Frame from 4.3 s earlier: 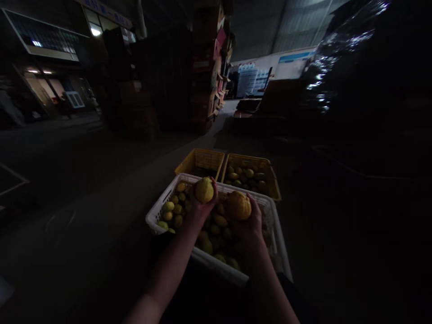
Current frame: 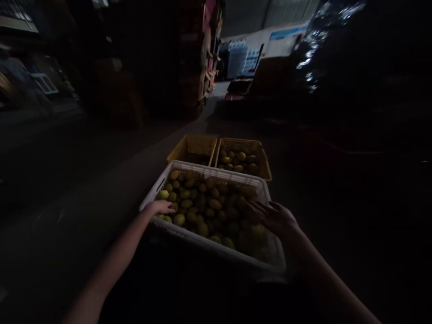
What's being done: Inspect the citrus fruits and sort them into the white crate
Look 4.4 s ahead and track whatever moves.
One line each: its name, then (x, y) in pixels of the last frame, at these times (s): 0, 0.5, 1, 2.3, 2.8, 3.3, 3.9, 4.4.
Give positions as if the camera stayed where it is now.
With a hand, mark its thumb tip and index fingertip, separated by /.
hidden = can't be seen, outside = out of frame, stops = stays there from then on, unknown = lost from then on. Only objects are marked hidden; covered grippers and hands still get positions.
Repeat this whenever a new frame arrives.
yellow lemon: hidden hidden (196, 195) (178, 202) (211, 165) (221, 177) (224, 177) (226, 177)
greenish-yellow citrus: hidden hidden hidden (259, 194) (265, 183) (261, 181) (249, 183) (249, 183)
left hand: (173, 212)/(171, 209) (167, 199)/(167, 193) (197, 189)/(196, 191) (175, 205)/(181, 198) (203, 155)/(221, 156) (214, 164)/(223, 159) (216, 164)/(227, 163) (219, 165)/(229, 163)
right hand: (266, 203)/(255, 197) (262, 205)/(258, 196) (243, 199)/(241, 196) (260, 191)/(262, 188) (269, 180)/(265, 175) (259, 169)/(252, 171) (265, 176)/(250, 170) (265, 177)/(250, 171)

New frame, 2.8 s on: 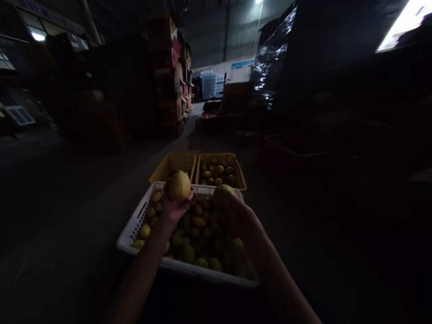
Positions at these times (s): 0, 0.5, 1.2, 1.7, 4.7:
yellow lemon: (179, 186) (190, 196) (188, 197) (189, 197) (188, 193)
greenish-yellow citrus: (225, 198) (221, 196) (207, 200) (208, 200) (206, 192)
left hand: (170, 178)/(187, 176) (183, 184)/(191, 178) (180, 186)/(190, 183) (182, 186)/(192, 183) (182, 182)/(186, 183)
right hand: (227, 195)/(225, 190) (218, 186)/(213, 187) (218, 192)/(208, 188) (218, 194)/(208, 189) (207, 190)/(209, 185)

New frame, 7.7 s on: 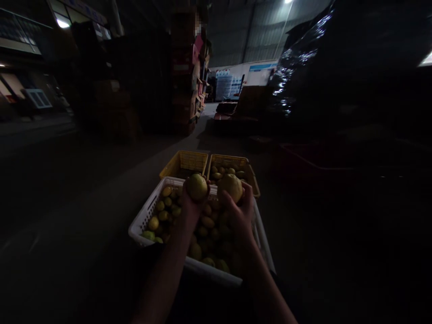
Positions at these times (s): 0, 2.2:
greenish-yellow citrus: (229, 189) (228, 198)
left hand: (191, 178)/(197, 174) (186, 180)/(189, 178)
right hand: (220, 191)/(233, 183) (217, 204)/(232, 188)

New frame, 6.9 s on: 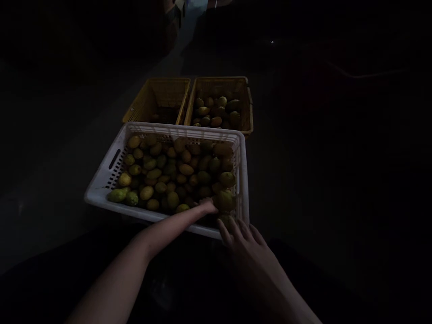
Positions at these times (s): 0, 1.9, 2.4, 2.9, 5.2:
large elongated green citrus: hidden hidden hidden (290, 191) (193, 166)
left hand: (222, 213)/(220, 207) (143, 199)/(142, 190) (159, 199)/(159, 198) (169, 201)/(178, 197) (141, 131)/(175, 126)

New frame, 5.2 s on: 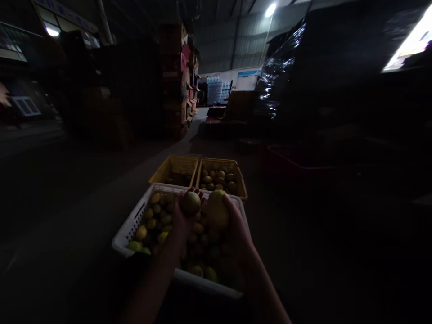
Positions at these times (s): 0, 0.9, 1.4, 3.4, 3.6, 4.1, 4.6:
large elongated green citrus: (217, 209) (203, 206) (200, 206) hidden (206, 218) (204, 221) (204, 215)
small dull green citrus: (190, 203) (182, 201) (183, 201) (183, 207) (182, 208) (181, 210) (184, 205)
left hand: (187, 190)/(201, 190) (174, 187)/(185, 184) (176, 195)/(179, 191) (178, 191)/(182, 197) (178, 192)/(182, 198) (169, 188)/(177, 199) (175, 191)/(183, 190)
right hand: (223, 194)/(216, 195) (208, 193)/(202, 197) (206, 198)/(201, 200) unknown

